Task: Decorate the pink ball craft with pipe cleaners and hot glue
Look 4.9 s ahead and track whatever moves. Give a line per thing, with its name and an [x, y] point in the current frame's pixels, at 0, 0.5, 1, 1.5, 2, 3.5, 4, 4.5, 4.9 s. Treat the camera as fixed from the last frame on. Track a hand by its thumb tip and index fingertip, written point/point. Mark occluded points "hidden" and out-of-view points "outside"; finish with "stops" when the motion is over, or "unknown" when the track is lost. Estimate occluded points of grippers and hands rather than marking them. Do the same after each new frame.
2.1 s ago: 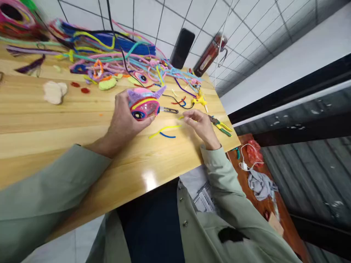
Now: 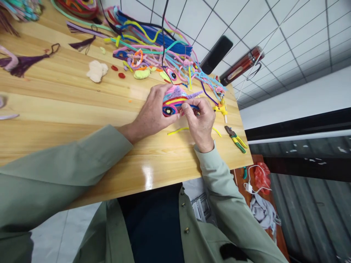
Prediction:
left hand: [181, 115]/[173, 87] [178, 113]/[174, 87] [176, 110]/[174, 87] [177, 112]/[174, 87] [175, 109]/[173, 88] [170, 106]/[166, 87] [171, 106]/[167, 89] [168, 104]/[165, 86] [169, 103]/[168, 86]

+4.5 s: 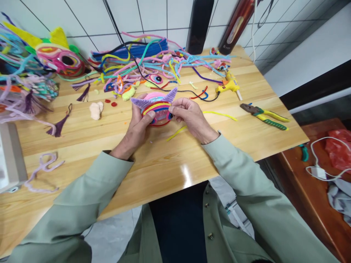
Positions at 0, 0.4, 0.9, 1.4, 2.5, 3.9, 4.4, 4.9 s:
left hand: [152, 114]/[147, 97] [151, 113]/[148, 96] [151, 111]/[149, 95] [151, 110]/[148, 98] [147, 108]/[146, 97] [149, 112]/[149, 96] [143, 105]/[149, 96] [150, 108]/[149, 94]
right hand: [164, 109]/[171, 108] [163, 107]/[172, 108] [163, 106]/[171, 102] [160, 106]/[167, 98] stops

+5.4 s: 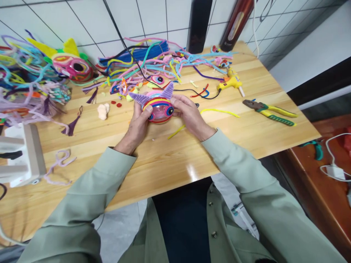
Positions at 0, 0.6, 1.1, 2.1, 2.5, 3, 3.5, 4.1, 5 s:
short blue pipe cleaner: [159, 105] [158, 105] [159, 107] [159, 106] [160, 107] [159, 108] [163, 116] [159, 106] [159, 108]
left hand: [150, 108]/[149, 93] [150, 108]/[151, 96] [152, 110]/[150, 93] [156, 108]/[150, 97] [151, 106]/[151, 96] [151, 104]/[150, 98] [156, 117]/[152, 100] [149, 102]/[151, 93] [151, 106]/[151, 97]
right hand: [167, 97]/[167, 98] [165, 103]/[167, 97] [159, 104]/[168, 99] [162, 104]/[168, 100] [162, 103]/[168, 98] [159, 103]/[160, 97] [166, 109]/[163, 99] [157, 104]/[158, 99] [160, 104]/[159, 100]

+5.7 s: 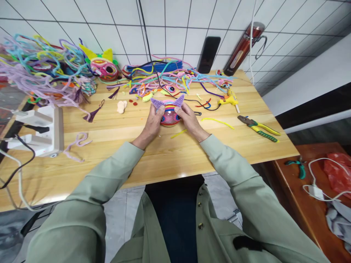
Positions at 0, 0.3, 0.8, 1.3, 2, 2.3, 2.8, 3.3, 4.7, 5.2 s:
left hand: [163, 107]/[164, 101] [160, 105]/[163, 98] [160, 105]/[162, 98] [167, 109]/[163, 102] [169, 108]/[169, 105] [169, 107]/[168, 103] [163, 106]/[168, 103] [163, 104]/[169, 101] [171, 113]/[166, 102] [161, 108]/[165, 100]
right hand: [174, 107]/[171, 106] [173, 107]/[171, 104] [182, 100]/[177, 101] [173, 108]/[171, 104] [170, 108]/[165, 106] [170, 107]/[166, 106] [171, 108]/[167, 105] [171, 108]/[168, 106] [171, 108]/[168, 102] [177, 105]/[169, 102]

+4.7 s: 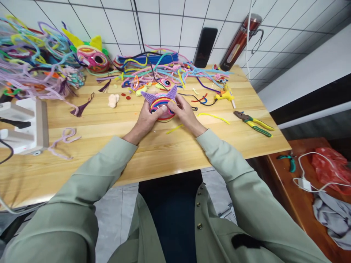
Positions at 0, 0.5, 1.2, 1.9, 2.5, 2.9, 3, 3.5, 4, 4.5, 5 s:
left hand: [166, 107]/[160, 95] [155, 101]/[160, 94] [169, 116]/[160, 95] [168, 111]/[156, 96] [161, 107]/[153, 93] unknown
right hand: [166, 101]/[163, 96] [172, 97]/[164, 96] [177, 94]/[167, 98] [178, 95]/[166, 94] [183, 92]/[175, 93] [188, 97]/[186, 103] [183, 102]/[180, 107] [170, 106]/[177, 115] [159, 122]/[174, 129] [157, 125]/[172, 131] [156, 123]/[168, 129]

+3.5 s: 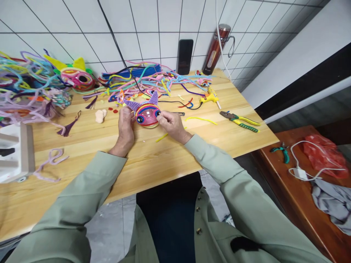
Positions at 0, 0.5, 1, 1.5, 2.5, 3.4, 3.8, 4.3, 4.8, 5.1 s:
short red pipe cleaner: [187, 104] [187, 104] [187, 104] [187, 104] [187, 104] [196, 96] [208, 82] [174, 110] [175, 113] [176, 112]
left hand: [124, 109]/[134, 104] [124, 108]/[136, 107] [124, 108]/[134, 109] [106, 114]/[118, 105] [209, 186]/[217, 191] [215, 192]/[212, 196] [215, 192]/[216, 196] stops
right hand: [155, 116]/[164, 123] [145, 133]/[161, 137] [144, 135]/[160, 139] [144, 133]/[157, 138] [137, 169]/[151, 168] [204, 96]/[201, 99] [203, 86]/[204, 88] [169, 113]/[173, 115] [175, 112]/[175, 115] [173, 112]/[176, 114]

